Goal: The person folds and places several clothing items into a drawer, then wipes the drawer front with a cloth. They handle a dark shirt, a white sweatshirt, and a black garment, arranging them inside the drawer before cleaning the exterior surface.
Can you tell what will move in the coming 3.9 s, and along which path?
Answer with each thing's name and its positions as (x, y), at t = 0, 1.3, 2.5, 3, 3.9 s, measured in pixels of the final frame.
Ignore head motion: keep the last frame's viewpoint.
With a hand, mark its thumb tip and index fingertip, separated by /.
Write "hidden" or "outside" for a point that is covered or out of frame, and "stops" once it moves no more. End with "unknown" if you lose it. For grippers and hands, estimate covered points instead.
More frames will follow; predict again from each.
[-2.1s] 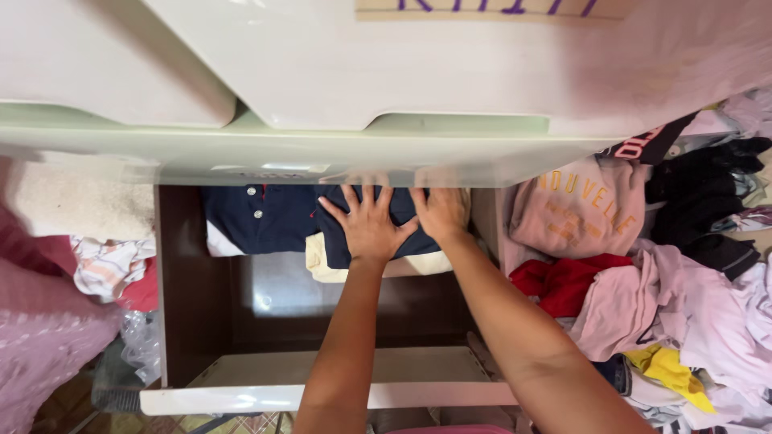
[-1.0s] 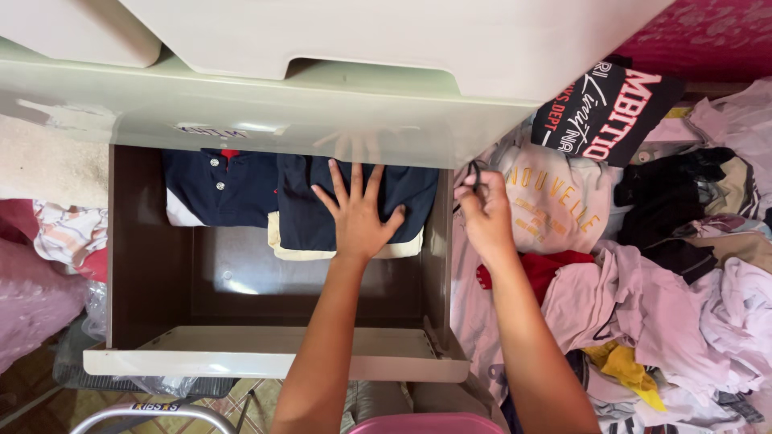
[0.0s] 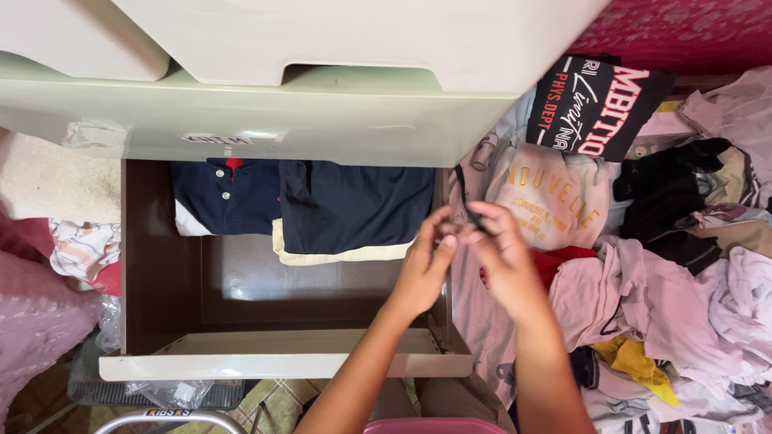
black printed T-shirt: (598, 108) (598, 108) (598, 108) (677, 16) (634, 145)
left hand: (452, 240)/(447, 214) (405, 174)/(398, 160) (546, 192)/(551, 178) (552, 181)/(556, 177) (529, 224)/(486, 193)
right hand: (474, 235)/(475, 210) (445, 242)/(440, 234) (545, 151)/(537, 159) (543, 131)/(515, 133) (605, 246)/(600, 226)

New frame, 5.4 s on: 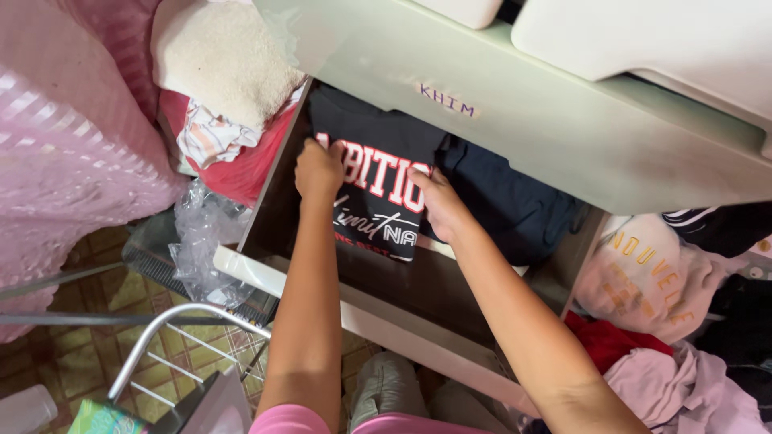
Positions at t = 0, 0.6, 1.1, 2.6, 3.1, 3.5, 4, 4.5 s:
black printed T-shirt: (372, 175) (381, 161) (373, 162) (382, 143) (358, 139) stops
white NOUVELLE sweatshirt: (645, 275) (645, 275) (645, 275) (645, 275) (645, 275) (645, 275) (645, 275) (726, 251)
left hand: (340, 142)/(318, 150) (363, 93)/(348, 82) (350, 99)/(325, 82) (460, 193)/(463, 147) (586, 293)/(599, 273) (626, 323)/(622, 311) (561, 274)/(533, 236) (594, 255)/(568, 246)
right hand: (408, 164)/(405, 157) (438, 133)/(434, 126) (429, 137)/(435, 123) (473, 193)/(502, 156) (611, 300)/(589, 285) (648, 319)/(642, 309) (655, 297)/(657, 307) (659, 294)/(634, 293)

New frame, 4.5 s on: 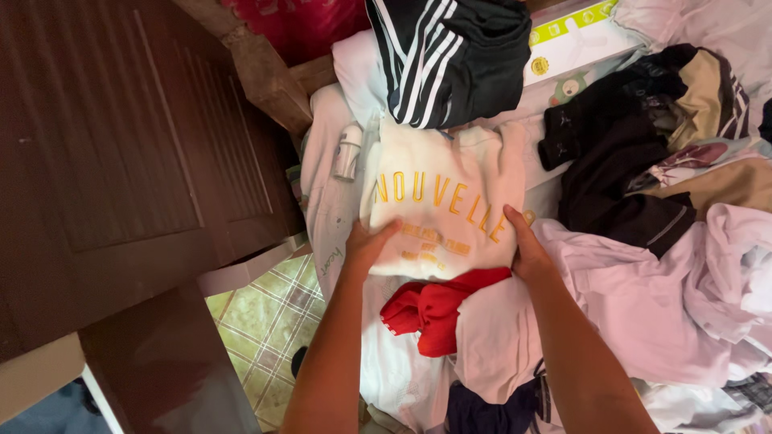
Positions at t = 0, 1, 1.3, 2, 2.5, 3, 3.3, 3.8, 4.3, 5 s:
white NOUVELLE sweatshirt: (444, 203) outside outside outside outside outside outside outside outside (55, 414)
left hand: (399, 224)/(382, 217) outside/(327, 410) outside outside outside outside outside outside outside (10, 250)/(7, 219)
right hand: (507, 209)/(492, 212) (546, 397)/(509, 346) outside/(494, 417) outside outside outside outside/(60, 359) outside/(58, 327) outside outside

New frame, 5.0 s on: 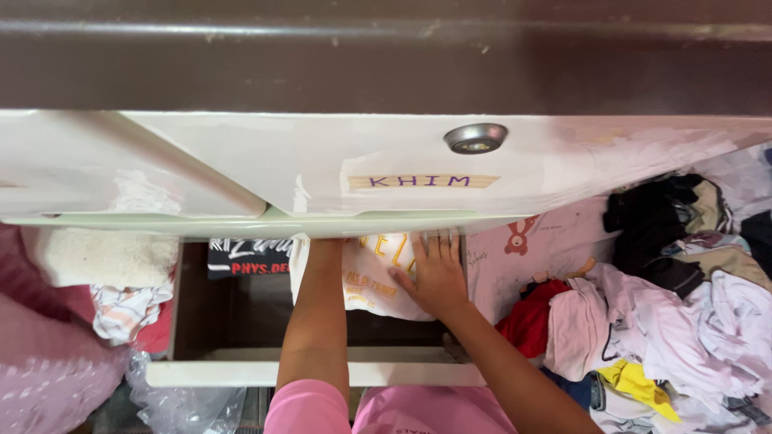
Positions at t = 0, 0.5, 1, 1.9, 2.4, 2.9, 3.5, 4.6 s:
white NOUVELLE sweatshirt: (380, 272) (385, 267) (377, 264) (354, 303) stops
black garment with white stripes: (588, 173) (588, 173) (588, 173) (588, 173) (588, 173) (657, 76) (746, 51) outside
left hand: (358, 195)/(347, 183) (368, 238)/(338, 218) (365, 250)/(331, 228) (554, 252)/(555, 235) (540, 230)/(534, 225) (530, 225)/(525, 220) (533, 212)/(535, 206) (641, 247)/(591, 210)
right hand: (392, 271)/(418, 226) (399, 241)/(414, 208) (403, 238)/(427, 202) (562, 238)/(560, 227) (555, 197)/(548, 200) (566, 176)/(552, 178) (588, 153)/(584, 151) (715, 311)/(665, 290)

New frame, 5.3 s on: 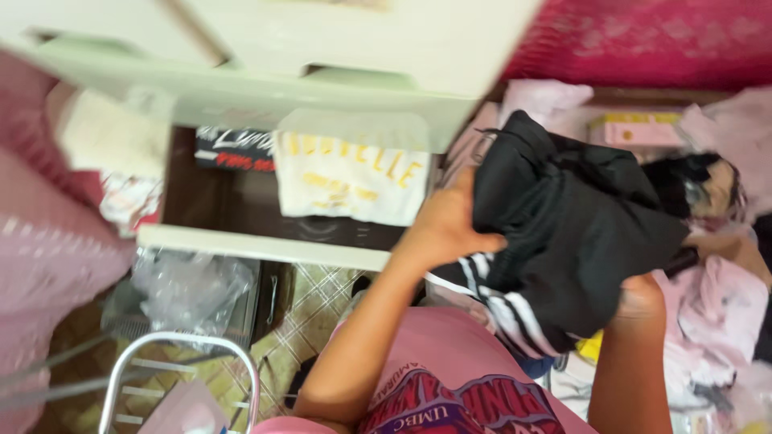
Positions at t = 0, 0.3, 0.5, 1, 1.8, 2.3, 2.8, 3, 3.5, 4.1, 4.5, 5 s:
black garment with white stripes: (561, 235) (398, 194) (297, 155) (212, 163) (231, 175) (216, 178) (220, 177) (225, 180) (216, 163) (250, 165) stops
left hand: (501, 244)/(478, 175) (342, 220)/(315, 159) (267, 191)/(230, 144) (208, 187)/(176, 154) (204, 188)/(203, 185) (261, 150)/(233, 138) (294, 168)/(257, 141) (292, 167)/(258, 143) (280, 150)/(232, 129) (464, 230)/(471, 214) (494, 234)/(491, 216) (485, 211)/(475, 203)
right hand: (603, 267)/(602, 221) (451, 246)/(452, 181) (364, 198)/(374, 114) (261, 212)/(259, 132) (272, 191)/(266, 143) (286, 181)/(284, 163) (325, 204)/(320, 146) (325, 201)/(320, 141) (383, 207)/(371, 173) (470, 234)/(470, 222) (508, 217)/(505, 211) (500, 186)/(497, 187)

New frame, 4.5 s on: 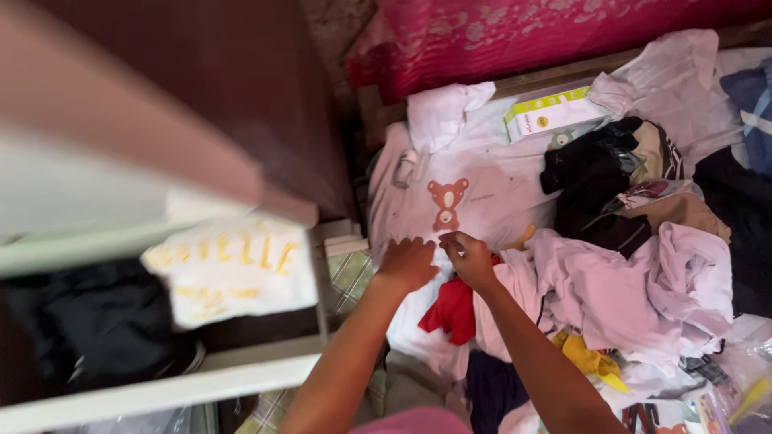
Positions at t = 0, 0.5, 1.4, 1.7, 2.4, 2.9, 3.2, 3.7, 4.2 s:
small clear spray bottle: (421, 166) (421, 166) (431, 170) (444, 211) (471, 211) (324, 267) (331, 278) hidden hidden
left hand: (435, 271)/(429, 251) (431, 234)/(421, 225) (430, 228)/(423, 226) (427, 232)/(420, 229) (460, 241)/(451, 208) (312, 295)/(306, 268) (308, 320)/(307, 283) (336, 311)/(339, 306) (344, 316)/(347, 317)
right hand: (448, 245)/(443, 238) (443, 198)/(442, 199) (434, 172)/(439, 181) (445, 210)/(445, 220) (457, 256)/(460, 227) (348, 287)/(334, 261) (337, 278)/(323, 265) (342, 283)/(330, 269) (376, 253)/(367, 245)

